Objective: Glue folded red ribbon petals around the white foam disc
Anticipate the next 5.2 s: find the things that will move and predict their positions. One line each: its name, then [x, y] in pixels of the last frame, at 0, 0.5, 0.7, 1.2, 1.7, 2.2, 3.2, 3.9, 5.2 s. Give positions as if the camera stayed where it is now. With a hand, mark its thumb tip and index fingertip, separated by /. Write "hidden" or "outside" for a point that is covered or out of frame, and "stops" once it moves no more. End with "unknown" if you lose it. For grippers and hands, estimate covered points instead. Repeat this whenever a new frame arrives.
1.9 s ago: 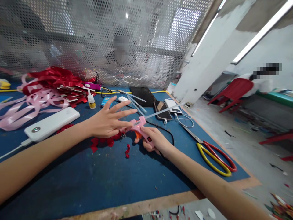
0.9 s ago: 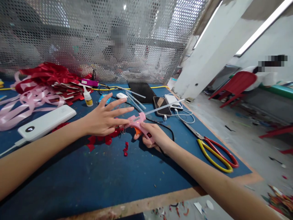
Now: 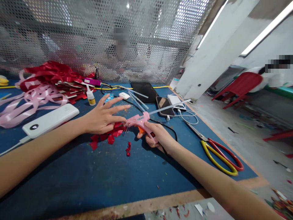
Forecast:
left hand: [114, 123]/[125, 122] [120, 127]/[134, 123] [121, 128]/[135, 123] [119, 128]/[132, 124] [118, 126]/[131, 125] [119, 125]/[130, 123] [118, 121]/[124, 122] [125, 114]/[121, 117] [120, 103]/[109, 122]
right hand: [144, 121]/[141, 131] [143, 121]/[139, 130] [143, 122]/[140, 131] [144, 121]/[139, 129] [143, 121]/[140, 130] [144, 121]/[139, 128] [145, 120]/[142, 128] [146, 120]/[139, 131] [145, 131]/[145, 125]

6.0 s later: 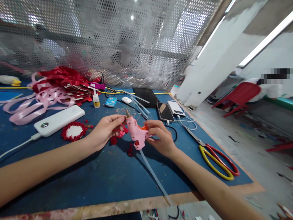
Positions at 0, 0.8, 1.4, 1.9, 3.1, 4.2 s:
pink hot glue gun: [137, 133] [138, 133] [141, 126] [140, 126] [137, 129] [136, 130]
left hand: [126, 117]/[128, 119] [126, 117]/[127, 121] [136, 153]/[128, 151] [130, 146]/[127, 150] [130, 144]/[122, 145] [132, 147]/[125, 148]
right hand: [144, 135]/[147, 136] [146, 134]/[153, 140] [148, 130]/[153, 131] [147, 131]/[153, 132] [145, 133]/[149, 134] [145, 133]/[149, 135]

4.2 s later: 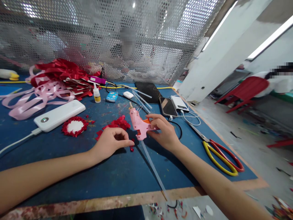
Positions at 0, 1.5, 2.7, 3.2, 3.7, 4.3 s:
pink hot glue gun: [139, 126] [135, 130] [134, 133] [136, 128] [135, 127] [133, 134]
left hand: [135, 143]/[127, 144] [129, 128]/[126, 130] [121, 119]/[122, 121] [118, 119]/[121, 117] [130, 150]/[129, 153] [148, 204]/[150, 204]
right hand: [148, 129]/[152, 131] [145, 131]/[139, 124] [143, 132]/[137, 126] [146, 129]/[139, 122] [145, 129]/[140, 122] [144, 132]/[139, 127]

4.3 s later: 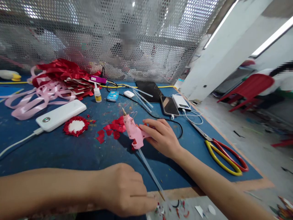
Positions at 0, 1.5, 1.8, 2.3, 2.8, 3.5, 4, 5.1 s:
pink hot glue gun: [135, 133] [136, 147] [137, 143] [138, 143] [139, 140] [141, 137] [148, 126] [148, 134]
left hand: [150, 204]/[152, 204] [122, 128]/[127, 133] [122, 127]/[128, 130] [124, 126]/[128, 127] [123, 125]/[127, 125] [123, 123]/[127, 122] [124, 125]/[128, 125] [125, 125]/[128, 122]
right hand: [145, 131]/[140, 127] [143, 137]/[138, 135] [144, 135]/[139, 132] [146, 135]/[140, 130] [147, 133]/[141, 129] [149, 133]/[142, 128] [151, 127]/[147, 124] [146, 135]/[143, 133]

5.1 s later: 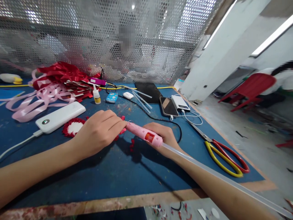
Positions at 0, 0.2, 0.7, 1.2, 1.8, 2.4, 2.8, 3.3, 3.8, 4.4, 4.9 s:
pink hot glue gun: [146, 135] [146, 134] [145, 136] [143, 138] [143, 140] [142, 142] [141, 140] [154, 118] [155, 114] [155, 115] [153, 118]
left hand: [122, 126]/[125, 123] [122, 126]/[126, 123] [123, 127]/[124, 125] [124, 127]/[124, 127] [123, 127]/[124, 127] [123, 127]/[120, 130] [122, 126]/[120, 129] [137, 173]/[140, 178] [134, 183]/[147, 189] [147, 188]/[138, 182] [145, 183]/[141, 179]
right hand: [143, 136]/[141, 134] [144, 135]/[141, 134] [144, 136]/[141, 135] [144, 139]/[140, 134] [142, 139]/[139, 135] [142, 139]/[139, 135] [143, 136]/[140, 134] [155, 122]/[153, 121] [154, 120]/[154, 121] [153, 120]/[153, 121] [150, 122]/[149, 122]

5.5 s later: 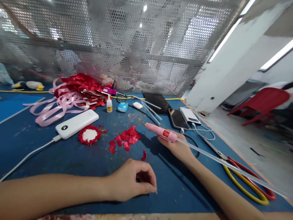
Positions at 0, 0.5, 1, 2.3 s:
left hand: [158, 192]/[154, 187] [159, 179]/[153, 175] [154, 165]/[148, 158] [142, 175]/[146, 186]

